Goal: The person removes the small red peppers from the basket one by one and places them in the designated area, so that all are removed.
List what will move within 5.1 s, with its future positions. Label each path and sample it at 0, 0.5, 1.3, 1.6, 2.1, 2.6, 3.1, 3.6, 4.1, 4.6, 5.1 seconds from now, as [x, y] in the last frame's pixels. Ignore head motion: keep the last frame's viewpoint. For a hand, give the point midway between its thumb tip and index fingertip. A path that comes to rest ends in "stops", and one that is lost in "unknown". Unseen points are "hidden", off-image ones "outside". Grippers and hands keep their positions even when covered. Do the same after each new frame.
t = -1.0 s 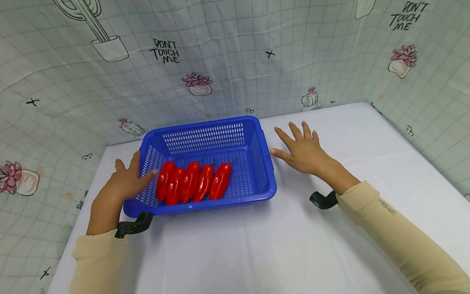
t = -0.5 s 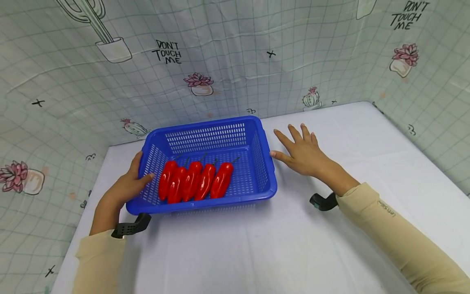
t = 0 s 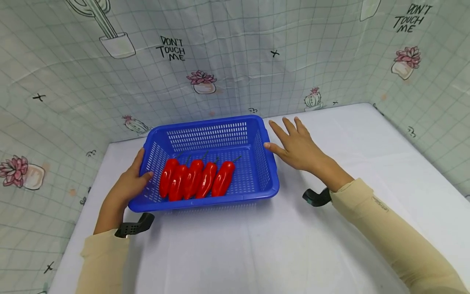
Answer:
small red pepper: [223, 178] [223, 178] [223, 178] [223, 178] [223, 178] [223, 178] [222, 180] [228, 175] [234, 168] [235, 163] [235, 159]
right hand: [270, 134] [246, 129] [244, 133] [234, 138] [225, 148] [218, 157] [220, 166] [221, 165] [222, 160] [222, 154] [224, 151]

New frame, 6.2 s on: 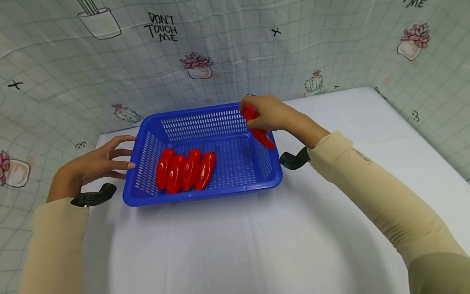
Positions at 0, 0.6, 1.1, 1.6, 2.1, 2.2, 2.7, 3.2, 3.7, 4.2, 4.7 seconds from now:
small red pepper: [258, 130] [261, 126] [274, 118] [300, 124] [301, 135] [297, 139] [291, 147] stops
right hand: [247, 119] [251, 116] [265, 106] [291, 113] [292, 124] [290, 127] [289, 134] [288, 112] [235, 120] [205, 149] [208, 163]

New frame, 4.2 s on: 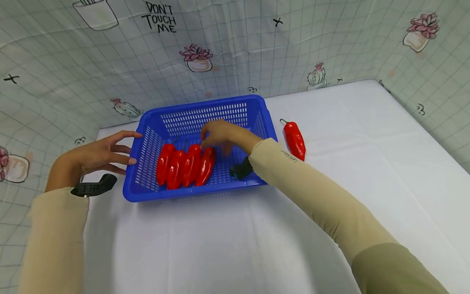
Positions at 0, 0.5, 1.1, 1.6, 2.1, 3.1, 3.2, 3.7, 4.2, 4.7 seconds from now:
small red pepper: [206, 167] [205, 169] [205, 158] [204, 152] [212, 150] [282, 95] [294, 101] [313, 128] [307, 135] [302, 134]
right hand: [205, 144] [208, 159] [205, 147] [200, 140] [205, 136] [279, 81] [291, 83] [311, 115] [308, 122] [270, 92]

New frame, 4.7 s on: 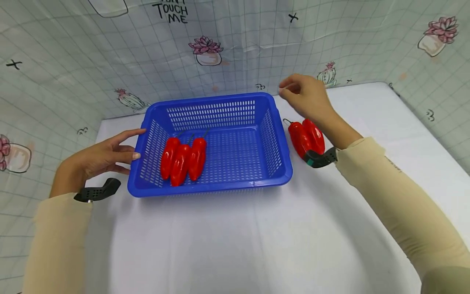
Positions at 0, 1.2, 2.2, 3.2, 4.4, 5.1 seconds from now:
small red pepper: [197, 158] [197, 158] [204, 156] [222, 133] [258, 120] [279, 114]
right hand: [281, 90] [202, 128] [196, 145] [215, 122] [250, 109] [271, 101]

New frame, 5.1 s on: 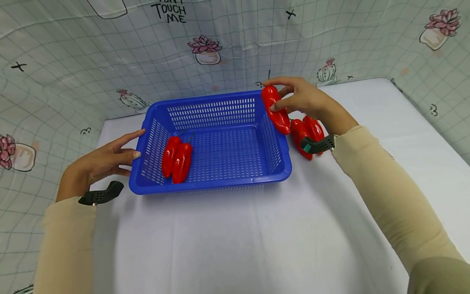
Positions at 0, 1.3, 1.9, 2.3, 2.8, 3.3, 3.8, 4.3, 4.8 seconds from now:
small red pepper: [275, 110] [329, 127] [323, 127] stops
right hand: [270, 98] [328, 115] [330, 95] [292, 85] [275, 88] [255, 94] [233, 101] [216, 113] [200, 121]

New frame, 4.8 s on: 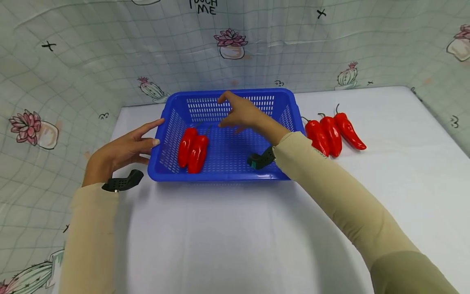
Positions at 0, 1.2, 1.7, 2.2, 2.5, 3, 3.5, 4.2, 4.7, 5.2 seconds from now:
small red pepper: [198, 154] [198, 158] [202, 155] [194, 145] [192, 149] [192, 133] [203, 129] [233, 120] [254, 115] [280, 108]
right hand: [220, 115] [202, 138] [200, 135] [191, 128] [193, 131] [192, 124] [199, 118] [229, 109] [249, 104] [275, 96]

